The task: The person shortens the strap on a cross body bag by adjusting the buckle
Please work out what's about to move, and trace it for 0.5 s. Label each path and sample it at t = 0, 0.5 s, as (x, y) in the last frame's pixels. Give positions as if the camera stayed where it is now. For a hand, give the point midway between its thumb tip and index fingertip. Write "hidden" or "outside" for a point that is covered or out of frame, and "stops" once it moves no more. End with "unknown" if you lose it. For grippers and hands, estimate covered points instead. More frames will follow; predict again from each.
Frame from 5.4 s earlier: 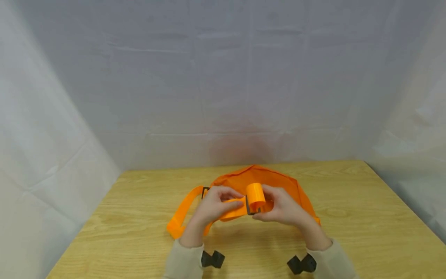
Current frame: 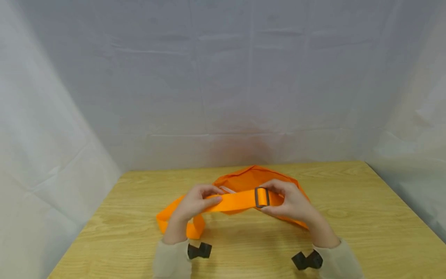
left hand: (219, 195) (229, 191)

